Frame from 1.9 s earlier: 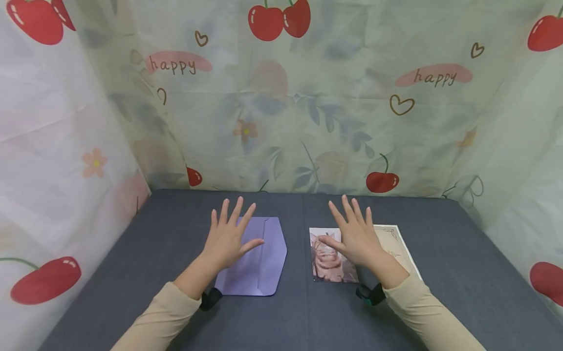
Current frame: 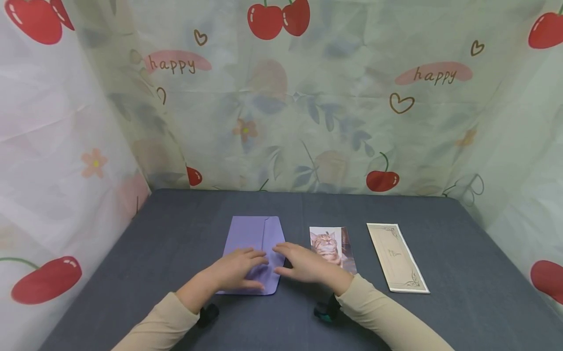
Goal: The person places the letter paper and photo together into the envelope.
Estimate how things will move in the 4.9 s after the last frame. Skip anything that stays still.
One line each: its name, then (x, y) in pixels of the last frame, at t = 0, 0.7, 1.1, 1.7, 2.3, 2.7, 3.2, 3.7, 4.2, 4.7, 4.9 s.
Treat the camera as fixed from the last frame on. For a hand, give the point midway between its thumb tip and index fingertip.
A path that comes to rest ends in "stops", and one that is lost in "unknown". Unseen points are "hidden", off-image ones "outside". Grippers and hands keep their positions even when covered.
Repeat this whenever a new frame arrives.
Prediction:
left hand: (267, 271) (266, 272) (264, 274) (258, 278) stops
right hand: (274, 256) (274, 260) (274, 262) (274, 262) (274, 262) (275, 261) (284, 253) (300, 248) (323, 244) (342, 242) (346, 244)

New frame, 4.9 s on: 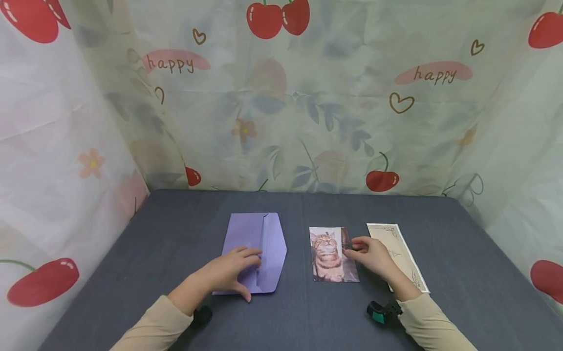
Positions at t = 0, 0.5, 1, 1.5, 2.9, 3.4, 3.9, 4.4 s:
cat photo: (333, 254) (332, 254) (332, 254) (333, 252) (330, 243) (328, 241) (322, 241) (318, 242)
right hand: (346, 244) (347, 249) (347, 251) (348, 248) (346, 236) (344, 233) (340, 233) (335, 234)

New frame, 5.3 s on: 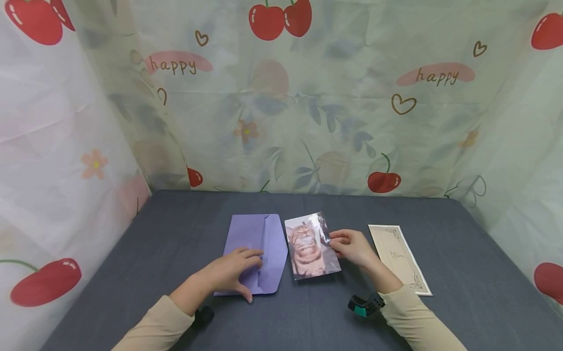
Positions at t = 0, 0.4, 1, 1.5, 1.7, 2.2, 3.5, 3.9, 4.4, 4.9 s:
cat photo: (311, 246) (307, 248) (299, 251) (294, 252) (292, 251) (285, 252) (269, 251) (266, 251) stops
right hand: (328, 237) (324, 238) (317, 241) (311, 242) (310, 242) (303, 243) (290, 244) (287, 244) (283, 244) (279, 244)

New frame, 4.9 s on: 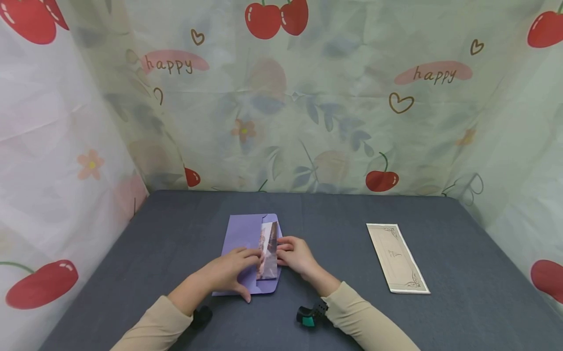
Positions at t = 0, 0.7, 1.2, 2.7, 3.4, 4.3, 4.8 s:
right hand: (277, 244) (273, 246) (270, 245) (264, 245) (263, 245) (276, 244) (308, 243)

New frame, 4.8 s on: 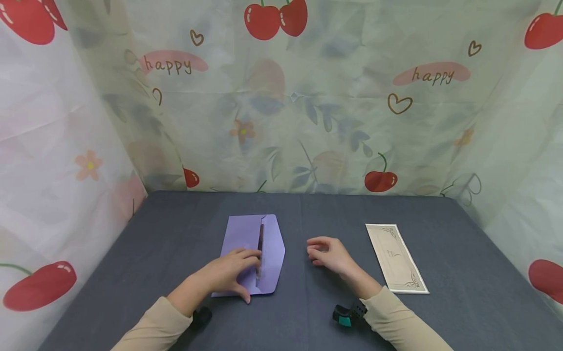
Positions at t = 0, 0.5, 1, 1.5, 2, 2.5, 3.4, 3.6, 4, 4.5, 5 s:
folded cream letter paper: (396, 256) (396, 256) (396, 256) (396, 256) (396, 257) (396, 258) (390, 255) (387, 253) (380, 249) (371, 246) (364, 244)
right hand: (307, 244) (347, 233) (380, 231) (396, 240) (399, 246) (400, 247) (399, 244) (396, 242) (388, 235) (380, 232) (373, 230)

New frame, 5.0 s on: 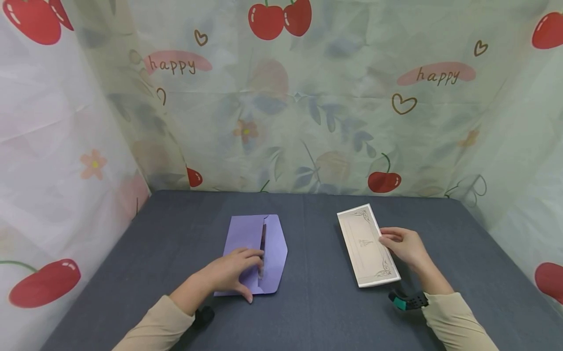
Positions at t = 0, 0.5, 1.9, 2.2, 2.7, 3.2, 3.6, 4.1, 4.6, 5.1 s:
folded cream letter paper: (367, 245) (359, 245) (335, 247) (329, 248) (319, 250) (310, 250) (304, 250) (297, 251) (291, 251) (289, 251)
right hand: (376, 231) (368, 230) (345, 232) (340, 233) (330, 235) (321, 235) (315, 236) (309, 237) (303, 236) (300, 236)

